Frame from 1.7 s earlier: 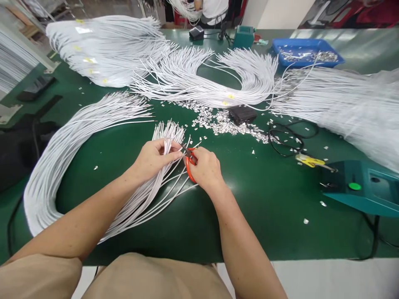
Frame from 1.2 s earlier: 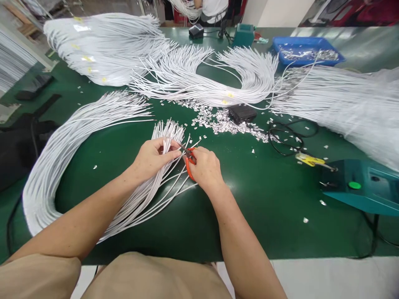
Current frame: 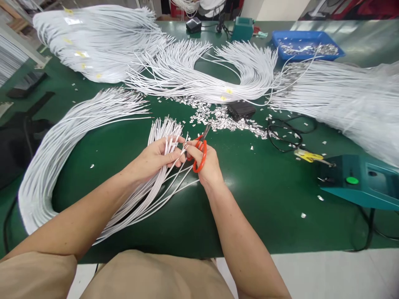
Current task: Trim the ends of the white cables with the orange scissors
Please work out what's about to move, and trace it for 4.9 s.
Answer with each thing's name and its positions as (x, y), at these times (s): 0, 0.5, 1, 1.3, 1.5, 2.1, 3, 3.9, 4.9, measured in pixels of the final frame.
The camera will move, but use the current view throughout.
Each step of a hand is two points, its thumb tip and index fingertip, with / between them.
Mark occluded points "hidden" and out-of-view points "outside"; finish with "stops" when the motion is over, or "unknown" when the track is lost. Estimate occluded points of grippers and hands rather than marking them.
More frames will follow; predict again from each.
orange-handled scissors: (201, 149) (199, 150) (198, 151) (197, 152) (191, 156) (187, 157) (200, 150) (204, 148) (188, 156)
left hand: (185, 151)/(186, 143) (186, 153)/(184, 148) (182, 149)/(173, 146) (182, 151)/(173, 147) (177, 149)/(170, 144) (179, 149)/(170, 146) (182, 152)/(174, 149) (186, 153)/(176, 153) (181, 147)/(168, 146)
right hand: (185, 144)/(186, 146) (188, 143)/(185, 145) (183, 146)/(183, 149) (182, 148)/(184, 151) (183, 155)/(193, 163) (185, 156)/(189, 163) (184, 146)/(183, 145) (187, 142)/(188, 144) (186, 153)/(189, 160)

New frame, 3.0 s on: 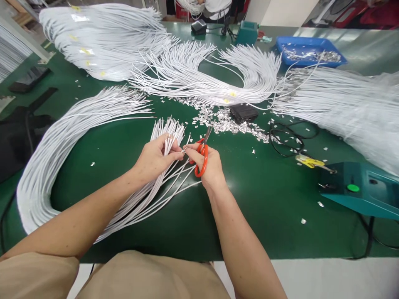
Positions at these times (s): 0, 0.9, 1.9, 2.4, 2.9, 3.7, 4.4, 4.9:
orange-handled scissors: (203, 152) (207, 151) (190, 158) (190, 158) (204, 152) (203, 153) (206, 152) (199, 154)
right hand: (186, 148)/(185, 147) (190, 144)/(190, 145) (188, 155)/(191, 161) (188, 156)/(191, 163) (187, 147)/(187, 146) (185, 148)/(185, 150) (192, 144)/(190, 146) (183, 147)/(186, 152)

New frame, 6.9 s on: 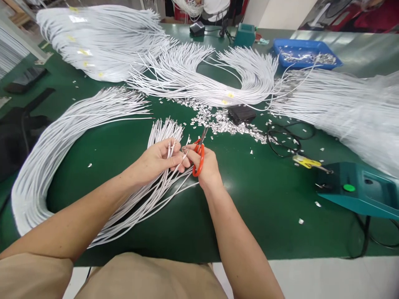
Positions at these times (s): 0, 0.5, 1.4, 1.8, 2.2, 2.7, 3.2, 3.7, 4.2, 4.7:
orange-handled scissors: (199, 152) (203, 152) (192, 158) (189, 157) (189, 157) (198, 154) (201, 153) (201, 152) stops
left hand: (187, 155)/(176, 154) (185, 156)/(185, 152) (180, 150)/(170, 147) (182, 152)/(171, 147) (180, 148)/(171, 147) (181, 149)/(172, 147) (184, 154)/(175, 147) (183, 154)/(175, 146) (183, 154)/(176, 149) (177, 160)/(181, 148)
right hand: (185, 147)/(185, 149) (189, 145)/(186, 146) (185, 154)/(188, 158) (187, 156)/(190, 163) (188, 156)/(190, 163) (184, 151)/(188, 156) (184, 146)/(183, 147) (185, 147)/(184, 149) (190, 141)/(188, 150) (194, 142)/(195, 145)

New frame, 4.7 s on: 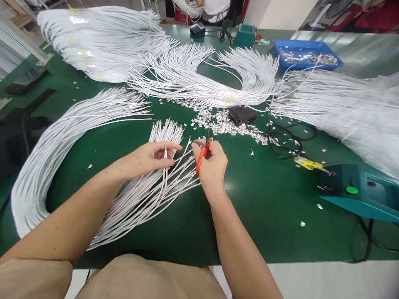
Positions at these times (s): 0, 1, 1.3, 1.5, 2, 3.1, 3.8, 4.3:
orange-handled scissors: (204, 152) (195, 157) (195, 155) (199, 155) (188, 160) (187, 159) (200, 154) (200, 154)
left hand: (177, 161)/(181, 149) (186, 169)/(182, 144) (182, 163)/(180, 140) (186, 158)/(182, 146) (182, 152)/(179, 150) (180, 152)/(177, 152) (180, 153)/(179, 150) (182, 155)/(179, 145)
right hand: (194, 144)/(195, 146) (174, 159)/(173, 156) (180, 156)/(181, 154) (181, 150)/(182, 153) (183, 159)/(190, 165) (185, 158)/(188, 165) (183, 149)/(184, 151) (183, 148)/(183, 149)

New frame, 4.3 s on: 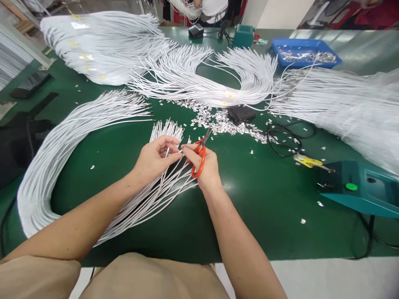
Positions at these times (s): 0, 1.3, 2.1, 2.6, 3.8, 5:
orange-handled scissors: (200, 154) (206, 152) (188, 159) (187, 159) (193, 159) (222, 146)
left hand: (183, 154)/(179, 145) (180, 158)/(183, 151) (181, 154)/(178, 152) (181, 154)/(178, 150) (179, 152)/(178, 150) (184, 159)/(184, 155)
right hand: (183, 147)/(183, 148) (194, 142)/(192, 145) (185, 158)/(188, 164) (186, 158)/(188, 165) (185, 156)/(186, 158) (217, 137)/(215, 139)

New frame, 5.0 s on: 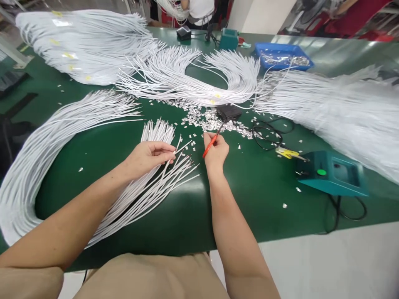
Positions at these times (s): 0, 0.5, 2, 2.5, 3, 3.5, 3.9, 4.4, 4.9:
orange-handled scissors: (212, 142) (219, 145) (221, 146) (221, 145) stops
large curved bundle of white cables: (19, 195) (19, 195) (14, 207) (2, 221) (31, 213) (24, 216) stops
small bunch of white cables: (153, 188) (150, 202) hidden hidden hidden hidden hidden hidden hidden
left hand: (176, 155)/(176, 152) (168, 194)/(169, 177) (152, 167)/(149, 141) (128, 149)/(125, 119) (144, 193)/(150, 166) (134, 184)/(145, 167) (157, 209)/(167, 189) (165, 216)/(170, 198) (147, 208)/(171, 194)
right hand: (207, 134)/(205, 136) (216, 135)/(214, 134) (210, 138)/(212, 141) stops

